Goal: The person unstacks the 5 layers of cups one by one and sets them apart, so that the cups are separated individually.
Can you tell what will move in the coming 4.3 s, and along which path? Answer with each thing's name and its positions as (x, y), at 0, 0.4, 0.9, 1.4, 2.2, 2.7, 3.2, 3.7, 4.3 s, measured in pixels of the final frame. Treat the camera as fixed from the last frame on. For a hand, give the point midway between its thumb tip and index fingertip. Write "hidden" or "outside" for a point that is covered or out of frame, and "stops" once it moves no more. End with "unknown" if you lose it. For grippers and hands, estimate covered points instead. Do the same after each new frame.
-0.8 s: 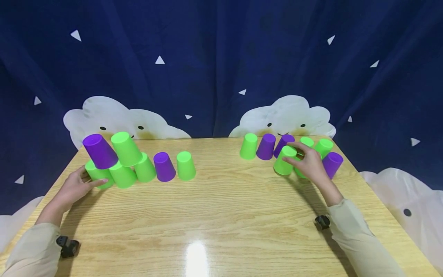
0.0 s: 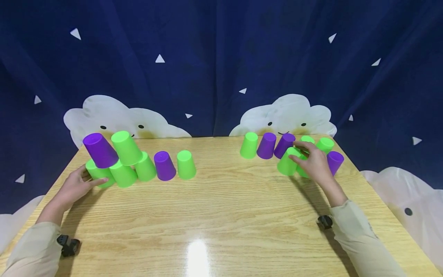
green plastic cup: (127, 148) (127, 148) (127, 148) (127, 148) (129, 146) (152, 143) (205, 139) (259, 152) (271, 159)
right hand: (294, 150) (280, 144) (209, 136) (136, 132) (124, 136) (150, 132) (208, 130) (261, 144) (273, 152)

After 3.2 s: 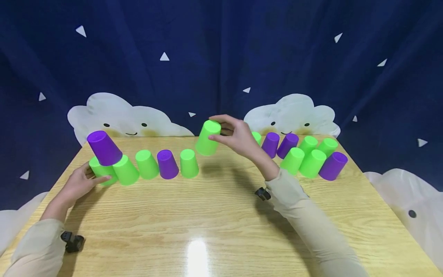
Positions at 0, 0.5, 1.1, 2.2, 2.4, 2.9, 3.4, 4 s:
green plastic cup: (208, 138) (262, 152) (274, 159) stops
right hand: (211, 129) (265, 144) (276, 152) (225, 135) (189, 130) (109, 132) (95, 136) (102, 135)

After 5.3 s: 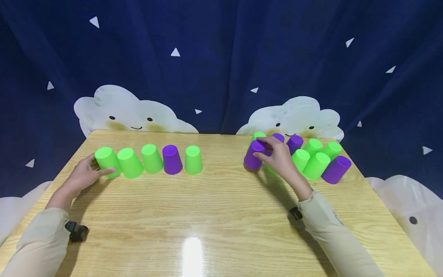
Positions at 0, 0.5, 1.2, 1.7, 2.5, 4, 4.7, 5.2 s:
green plastic cup: (193, 160) (193, 160) (193, 160) (193, 160) (206, 162) (337, 184) (347, 186) (348, 186)
right hand: (257, 146) (261, 150) (249, 142) (197, 149) (207, 153) (344, 177) (356, 178) (347, 165)

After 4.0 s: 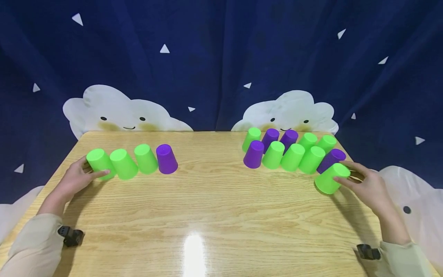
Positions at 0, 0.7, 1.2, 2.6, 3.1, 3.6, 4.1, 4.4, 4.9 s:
green plastic cup: (332, 178) (342, 179) stops
purple plastic cup: (167, 158) (167, 158) (167, 158) (167, 158) (166, 160) (176, 164) (206, 162) (230, 162) (267, 168)
right hand: (339, 171) (350, 171) (341, 158) (169, 148) (166, 153) (177, 154) (210, 154) (234, 155) (272, 160)

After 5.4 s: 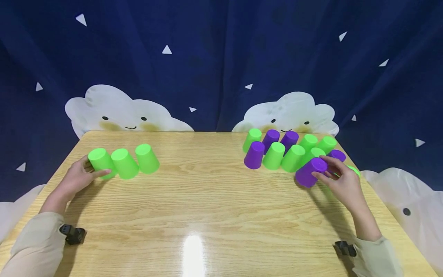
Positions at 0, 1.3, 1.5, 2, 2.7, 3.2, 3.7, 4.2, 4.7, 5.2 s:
purple plastic cup: (311, 172) (320, 180) stops
green plastic cup: (147, 158) (147, 158) (147, 158) (147, 158) (147, 158) (144, 158) (149, 157) (169, 149) (210, 155) (264, 164)
right hand: (317, 165) (333, 167) (317, 162) (246, 145) (157, 145) (141, 149) (147, 148) (169, 142) (213, 147) (270, 157)

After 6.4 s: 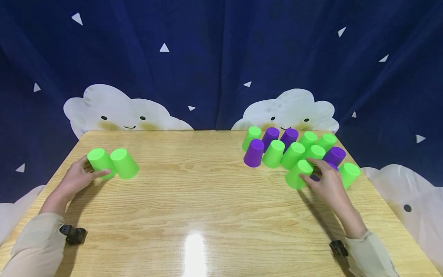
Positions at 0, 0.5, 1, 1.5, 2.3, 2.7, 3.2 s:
green plastic cup: (125, 163) (125, 163) (125, 163) (125, 163) (123, 164) (126, 162) (152, 155)
right hand: (305, 168) (302, 160) (238, 153) (152, 152) (118, 155) (121, 152) (153, 146)

